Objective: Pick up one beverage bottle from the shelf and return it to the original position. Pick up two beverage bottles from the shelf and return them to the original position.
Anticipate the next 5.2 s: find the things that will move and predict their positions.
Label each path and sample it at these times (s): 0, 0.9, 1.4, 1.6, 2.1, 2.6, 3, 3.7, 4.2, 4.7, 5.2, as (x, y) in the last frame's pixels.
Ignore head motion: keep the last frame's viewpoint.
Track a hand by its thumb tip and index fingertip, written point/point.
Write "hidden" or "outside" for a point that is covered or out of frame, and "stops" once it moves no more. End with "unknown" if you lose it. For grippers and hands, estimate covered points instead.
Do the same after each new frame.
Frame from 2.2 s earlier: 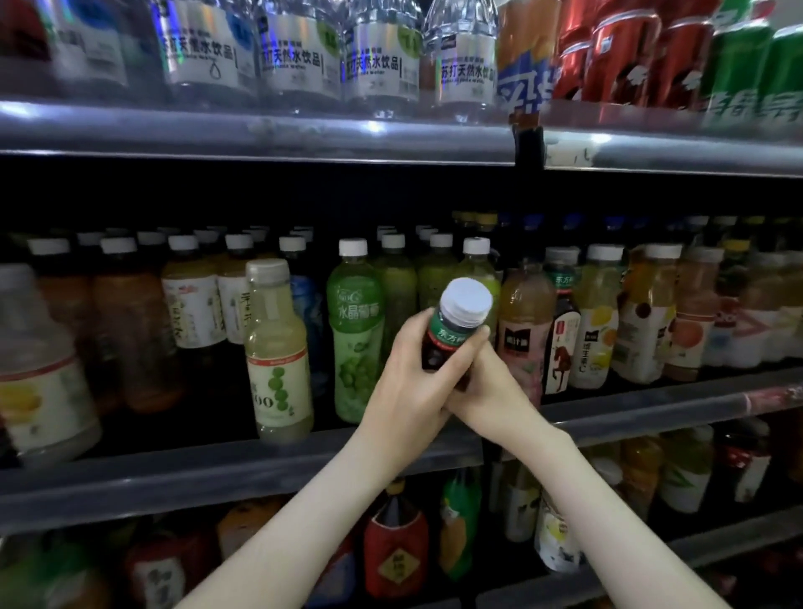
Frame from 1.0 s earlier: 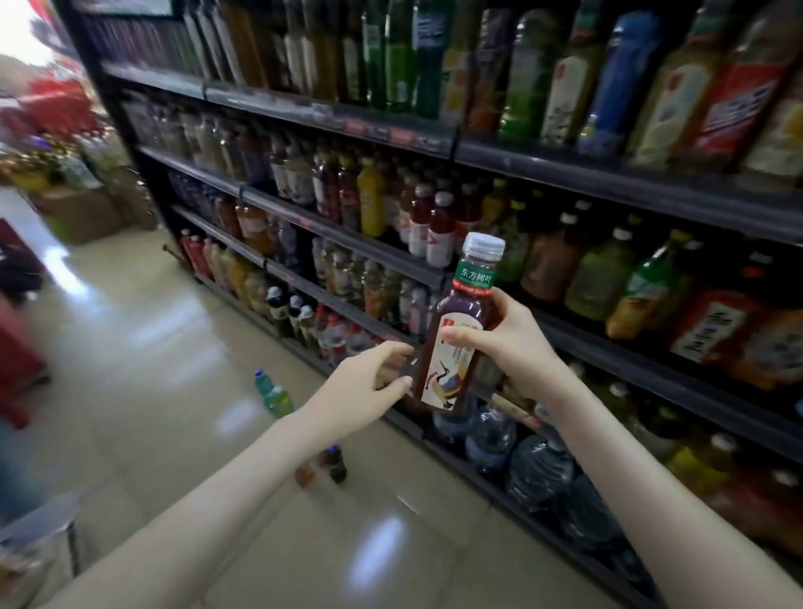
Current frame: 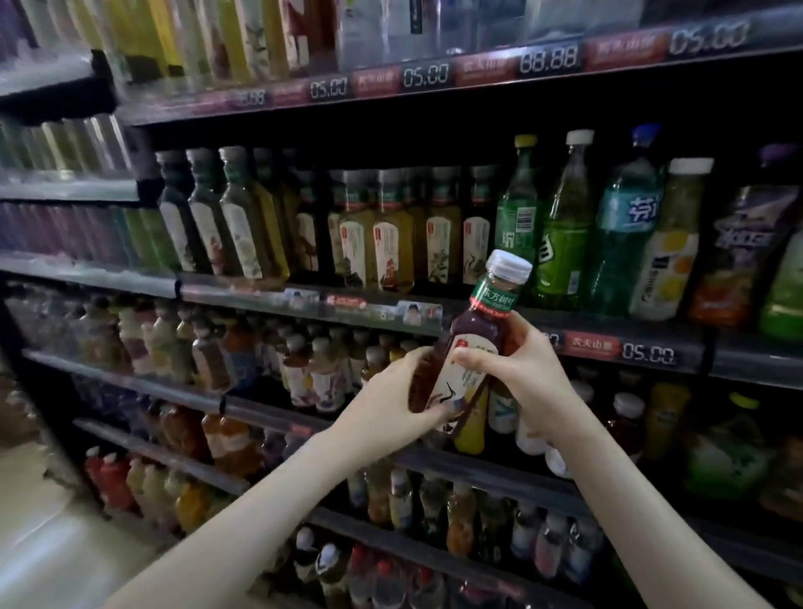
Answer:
dark tea bottle with green neck band: (470, 345) (351, 392) (427, 275) (459, 226) (462, 241) (466, 237) stops
left hand: (459, 402)/(441, 345) (369, 441)/(363, 397) (351, 286)/(344, 240) (356, 246)/(322, 193) (387, 264)/(335, 214) (388, 274)/(353, 224) (470, 345)/(464, 287) outside outside outside outside
right hand: (450, 359)/(462, 321) (355, 404)/(378, 381) (394, 282)/(444, 260) (421, 241)/(471, 219) (436, 256)/(492, 231) (445, 256)/(495, 221) (497, 325)/(536, 271) unknown

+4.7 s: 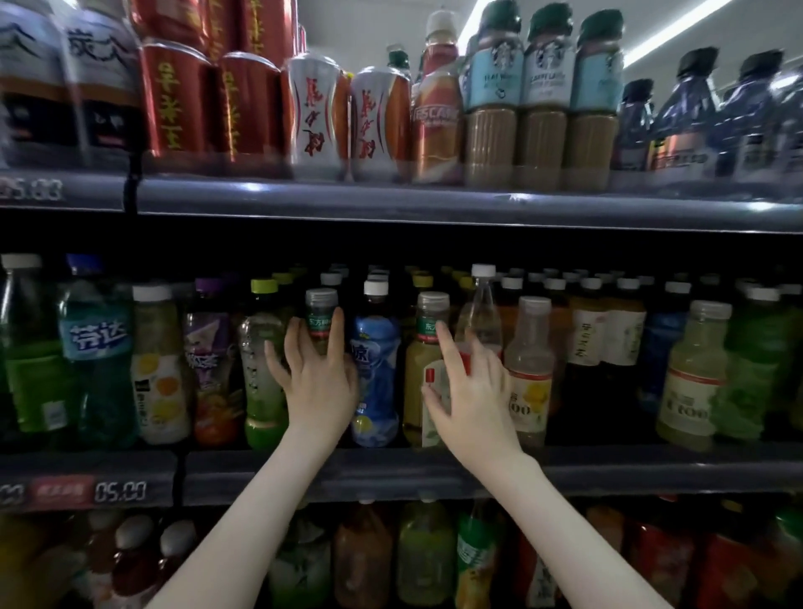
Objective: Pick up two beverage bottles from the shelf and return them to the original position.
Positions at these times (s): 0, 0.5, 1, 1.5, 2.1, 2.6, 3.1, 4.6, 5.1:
amber tea bottle with leafy branch label: (321, 362) (331, 361) (329, 381) (322, 385) outside hidden hidden outside outside
yellow tea bottle with flower and butterfly label: (430, 370) (430, 363) (438, 375) (441, 386) outside outside hidden outside outside
left hand: (342, 361)/(329, 311) (345, 364)/(332, 317) (361, 391)/(322, 338) (352, 384)/(295, 332) outside unknown
right hand: (424, 387)/(441, 321) (409, 388)/(414, 338) (412, 388)/(443, 334) (411, 400)/(459, 342) outside/(374, 605) unknown

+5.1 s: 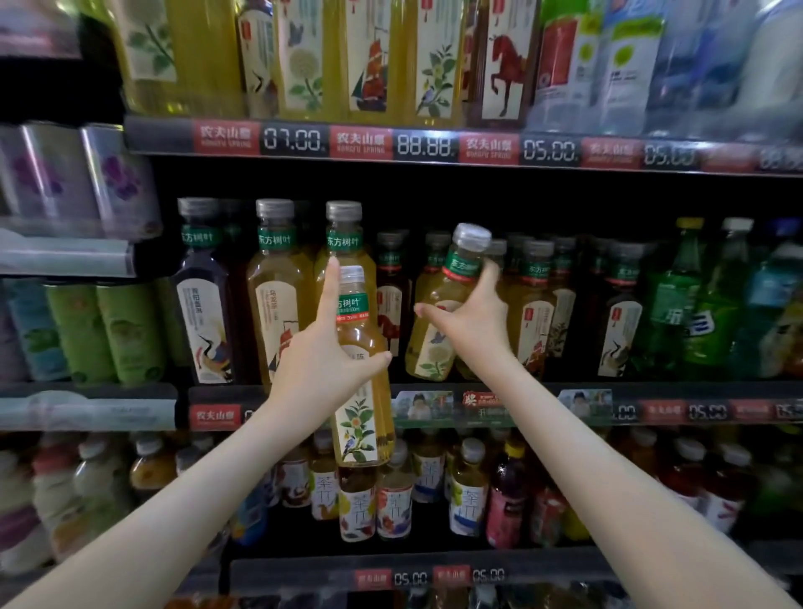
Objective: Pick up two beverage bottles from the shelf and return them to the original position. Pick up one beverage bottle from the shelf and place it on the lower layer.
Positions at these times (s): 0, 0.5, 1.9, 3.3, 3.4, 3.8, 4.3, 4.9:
amber tea bottle with leafy branch label: (358, 370) (357, 378) (619, 327) (584, 316) (584, 316) hidden hidden hidden
left hand: (390, 350)/(322, 252) (389, 355)/(312, 259) (468, 348)/(430, 283) (651, 473)/(637, 418) (734, 495)/(712, 438) outside outside outside
right hand: (417, 308)/(468, 258) (413, 348)/(449, 289) (583, 343)/(625, 314) (727, 467)/(729, 434) outside outside outside outside

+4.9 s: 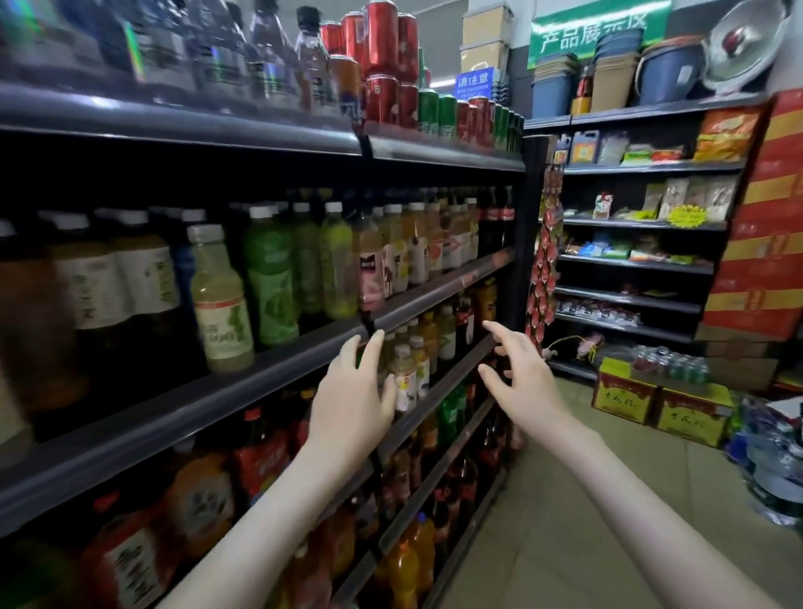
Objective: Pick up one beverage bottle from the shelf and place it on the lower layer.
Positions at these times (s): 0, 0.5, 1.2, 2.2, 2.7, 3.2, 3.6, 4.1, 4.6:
yellow citrus juice bottle with white cap: (397, 249) (397, 249) (395, 248) (451, 267) (429, 332) (407, 398) (405, 389) stops
pale tea bottle with grey cap and red-trimmed label: (403, 379) (403, 379) (403, 379) (403, 379) (403, 379) (407, 378) (415, 367) (409, 371) (393, 375)
left hand: (391, 372)/(378, 323) (407, 298)/(397, 267) (391, 273)/(387, 248) (466, 296)/(439, 267) unknown
right hand: (480, 361)/(483, 317) (440, 286)/(443, 253) (387, 260)/(392, 234) (459, 294)/(452, 261) (428, 348)/(413, 336) (404, 360)/(392, 345) (418, 351)/(407, 339) (407, 356)/(394, 344) (406, 342)/(395, 330)

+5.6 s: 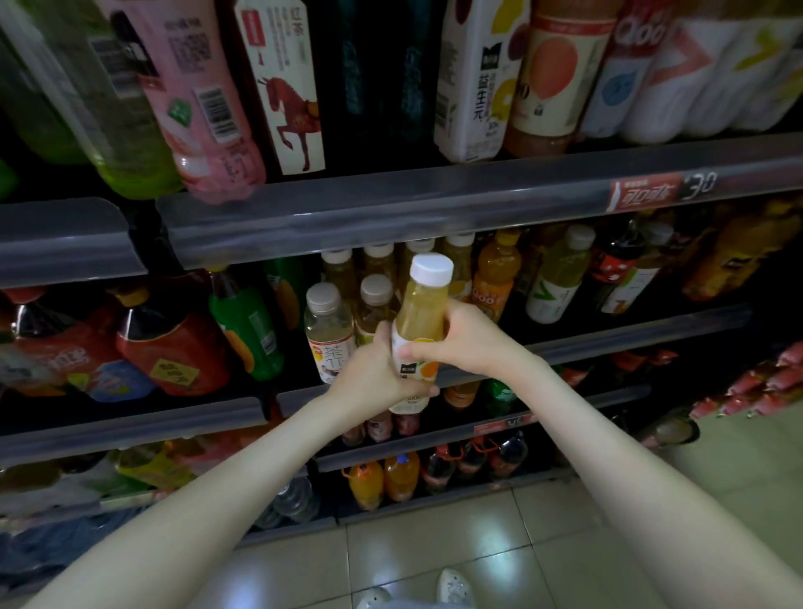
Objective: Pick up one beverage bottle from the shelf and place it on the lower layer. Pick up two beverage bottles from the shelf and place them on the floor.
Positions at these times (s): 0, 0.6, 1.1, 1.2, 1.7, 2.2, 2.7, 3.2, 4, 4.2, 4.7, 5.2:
yellow citrus juice bottle with white cap: (419, 334) (459, 314) (461, 306) (457, 306) (465, 304) stops
red-label Qoo bottle with yellow cap: (625, 63) (625, 63) (625, 63) (625, 63) (625, 63) (625, 63) (625, 63) (668, 23) (610, 292) (596, 305) (601, 305) (536, 292)
orange Qoo bottle with yellow cap: (496, 276) (496, 276) (496, 276) (496, 276) (496, 276) (496, 276) (496, 276) (496, 276) (496, 276) (500, 287) (507, 315) (527, 324)
left hand: (440, 387)/(407, 330) (353, 367)/(383, 306) (359, 366)/(385, 301) (362, 365)/(385, 302) (467, 249)/(474, 224) (550, 94)/outside (574, 81)/outside (575, 124)/outside (490, 316)/(505, 260) (505, 277)/(515, 222) (519, 324)/(508, 302) (545, 290)/(524, 272)
right hand: (396, 352)/(403, 322) (439, 330)/(452, 296) (442, 320)/(470, 289) (443, 319)/(465, 294) (529, 224)/(533, 210) (630, 79)/outside outside (694, 7)/outside (624, 298)/(639, 262) (603, 302)/(615, 270) (602, 305)/(629, 278) (533, 295)/(531, 263)

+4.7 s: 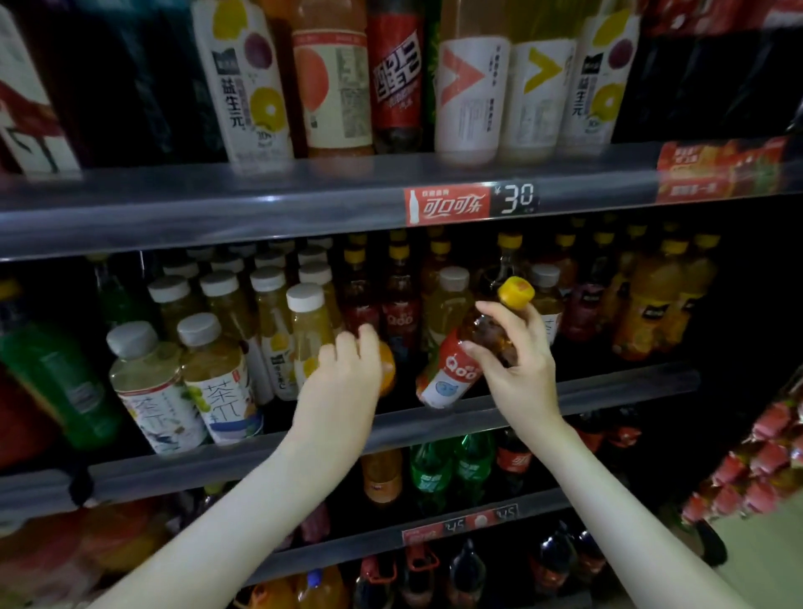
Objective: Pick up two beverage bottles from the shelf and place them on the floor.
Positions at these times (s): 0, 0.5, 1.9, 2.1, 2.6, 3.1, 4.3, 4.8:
red-label Qoo bottle with yellow cap: (472, 348) (415, 341) (411, 321) stops
orange Qoo bottle with yellow cap: (371, 364) (351, 359) (541, 370) (574, 350) (574, 336) (547, 303) (454, 316) (461, 298)
lime-green vitamin water bottle with white cap: (447, 314) (447, 314) (447, 314) (456, 314) (470, 342) (472, 336) (365, 409) (344, 487)
left hand: (375, 371)/(355, 342) (336, 306)/(318, 289) (459, 379)/(465, 317) (461, 320)/(468, 257) (492, 351)/(471, 321) (494, 286)/(458, 282) (380, 367)/(349, 359) (351, 453)/(316, 446)
right hand: (464, 344)/(473, 305) (402, 341)/(396, 304) (512, 395)/(531, 347) (542, 381)/(556, 331) (539, 374)/(548, 324) (507, 337)/(534, 300) (468, 362)/(447, 296) (352, 566)/(335, 427)

